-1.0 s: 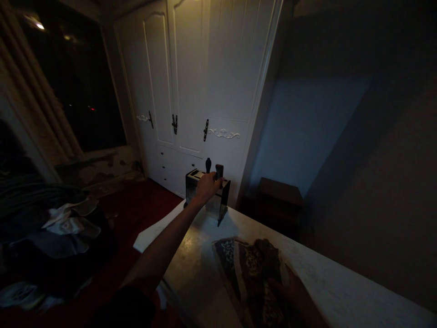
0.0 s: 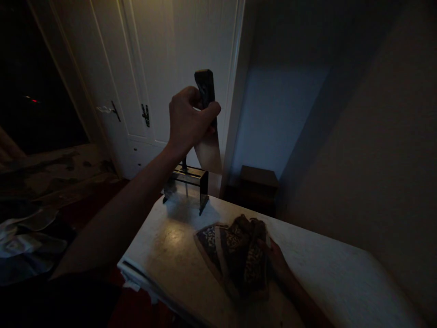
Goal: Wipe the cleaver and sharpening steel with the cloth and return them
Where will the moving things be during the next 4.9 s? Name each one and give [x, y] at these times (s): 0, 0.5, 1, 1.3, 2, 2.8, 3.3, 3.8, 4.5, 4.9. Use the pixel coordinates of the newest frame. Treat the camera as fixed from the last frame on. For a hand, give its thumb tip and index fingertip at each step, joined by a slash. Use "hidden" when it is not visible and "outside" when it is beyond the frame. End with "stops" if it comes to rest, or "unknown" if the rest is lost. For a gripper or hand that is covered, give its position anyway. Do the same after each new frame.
black-handled cleaver: [208, 132] [248, 198] [268, 227] [277, 233] [268, 231] [265, 233] [259, 224] [253, 215] [265, 221] [270, 222]
brown patterned cloth: [234, 254] [249, 247] [250, 241] [247, 238] [249, 244] [274, 251] [275, 249] [275, 248] [269, 248] [269, 241]
left hand: [215, 106]/[207, 110] [240, 199]/[233, 196] [264, 258]/[268, 248] [263, 273]/[276, 262] [253, 253]/[256, 243] [250, 246]/[245, 242] unknown
right hand: [259, 238]/[254, 230] [280, 234]/[277, 233] [291, 233]/[282, 232] [287, 233]/[284, 235] [284, 235]/[284, 233] [309, 230]/[309, 229] [300, 231]/[299, 230] [298, 231]/[297, 233] [263, 265]/[257, 254] [260, 251]/[257, 243]

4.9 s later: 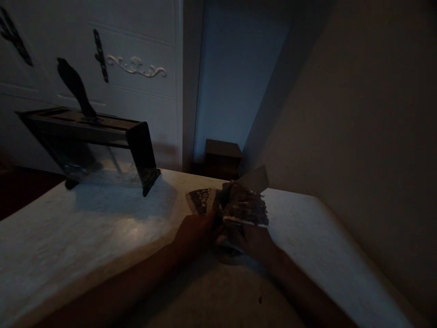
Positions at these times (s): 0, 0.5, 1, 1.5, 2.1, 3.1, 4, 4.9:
black-handled cleaver: [238, 189] [228, 197] [228, 196] [228, 191] [228, 192] [230, 193] [232, 192] [237, 196]
brown patterned cloth: [238, 210] [240, 221] [245, 220] [235, 216] [238, 218] [239, 224] [231, 224] [225, 220]
right hand: [228, 225]/[224, 215] [256, 198]/[257, 203] [273, 193]/[274, 208] [243, 216]/[238, 217] [248, 212]/[254, 208] [252, 211]/[256, 200] [243, 228]/[231, 206] [237, 221]/[228, 215]

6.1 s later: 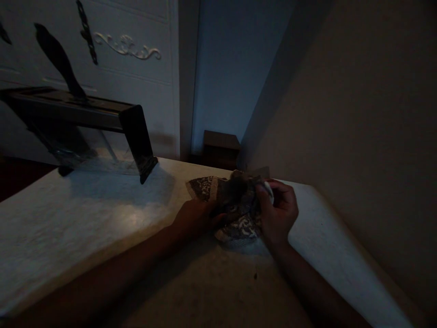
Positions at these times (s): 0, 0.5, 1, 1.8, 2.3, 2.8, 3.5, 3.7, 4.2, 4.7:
black-handled cleaver: [238, 189] [245, 183] [230, 194] [234, 191] [226, 186] [232, 189] [240, 183] [240, 183] [228, 192] [230, 193]
brown patterned cloth: [236, 211] [225, 201] [233, 214] [243, 209] [247, 204] [230, 209] [223, 202] [223, 203] [222, 204] [229, 212]
right hand: [259, 188]/[263, 185] [229, 210]/[218, 201] [237, 196]/[233, 176] [268, 186]/[268, 174] [278, 183]/[286, 171] [239, 203]/[235, 187] [229, 208]/[221, 203] [230, 207]/[220, 200] [236, 203]/[229, 183] [241, 196]/[239, 191]

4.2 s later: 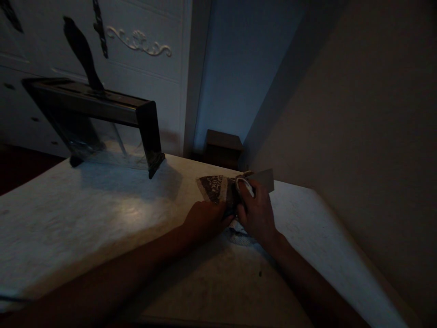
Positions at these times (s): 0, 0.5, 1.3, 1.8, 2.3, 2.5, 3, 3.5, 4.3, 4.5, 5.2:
black-handled cleaver: [235, 191] [237, 193] [243, 195] [242, 197] [240, 200] [239, 197] [243, 196] [246, 195] [239, 170] [232, 164] [235, 176]
brown patterned cloth: [229, 202] [236, 211] [247, 210] [247, 209] [244, 211] [244, 211] [248, 210] [248, 210] [251, 204] [250, 204] [249, 210]
left hand: [231, 217]/[224, 210] [232, 217]/[223, 212] [228, 213]/[222, 210] [228, 213]/[223, 206] [230, 216]/[225, 206] [230, 216]/[224, 209] [230, 217]/[223, 211] [229, 216]/[222, 209] [234, 194]/[226, 206] [226, 184]/[227, 200] [218, 183]/[219, 203]
right hand: [243, 202]/[237, 182] [249, 196]/[247, 190] [273, 188]/[277, 180] [269, 192]/[272, 182] [250, 195]/[238, 185] [256, 192]/[245, 181] [273, 185]/[265, 175] [283, 181]/[281, 174] [272, 184]/[273, 179] [269, 184]/[271, 179] [275, 182]/[276, 178]

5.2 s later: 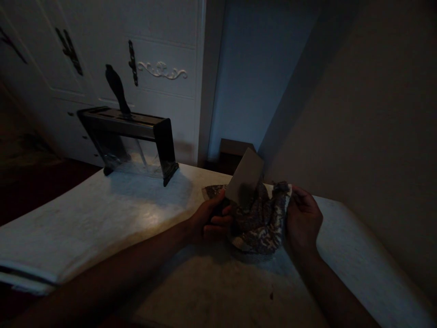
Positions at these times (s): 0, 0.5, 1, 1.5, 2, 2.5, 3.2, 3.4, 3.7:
black-handled cleaver: [241, 185] [262, 193] [250, 207] [256, 209] [257, 208] [256, 206] [257, 209] [260, 208] [261, 198]
brown patterned cloth: [258, 220] [230, 200] [241, 200] [259, 224] [259, 224] [257, 222] [252, 216] [254, 214] hidden
left hand: [225, 191]/[225, 212] [235, 203]/[231, 229] [235, 204]/[228, 230] [235, 207]/[228, 231] [233, 209]/[229, 234] [232, 208]/[229, 233] [243, 221]/[243, 229] [243, 223]/[233, 209] [229, 201]/[221, 196]
right hand: [285, 192]/[287, 187] [244, 223]/[236, 212] [265, 203]/[258, 193] [295, 189]/[292, 184] [294, 190]/[290, 187] [289, 192]/[286, 188] [283, 198]/[280, 193] [284, 197]/[284, 196] unknown

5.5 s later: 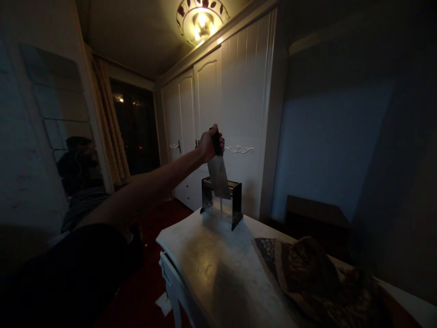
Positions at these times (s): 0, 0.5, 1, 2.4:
black-handled cleaver: [217, 168] [220, 156] [223, 159] [226, 190]
left hand: [215, 124]/[220, 135] [230, 117]/[226, 126] [235, 133]/[231, 132] [234, 161]/[230, 167]

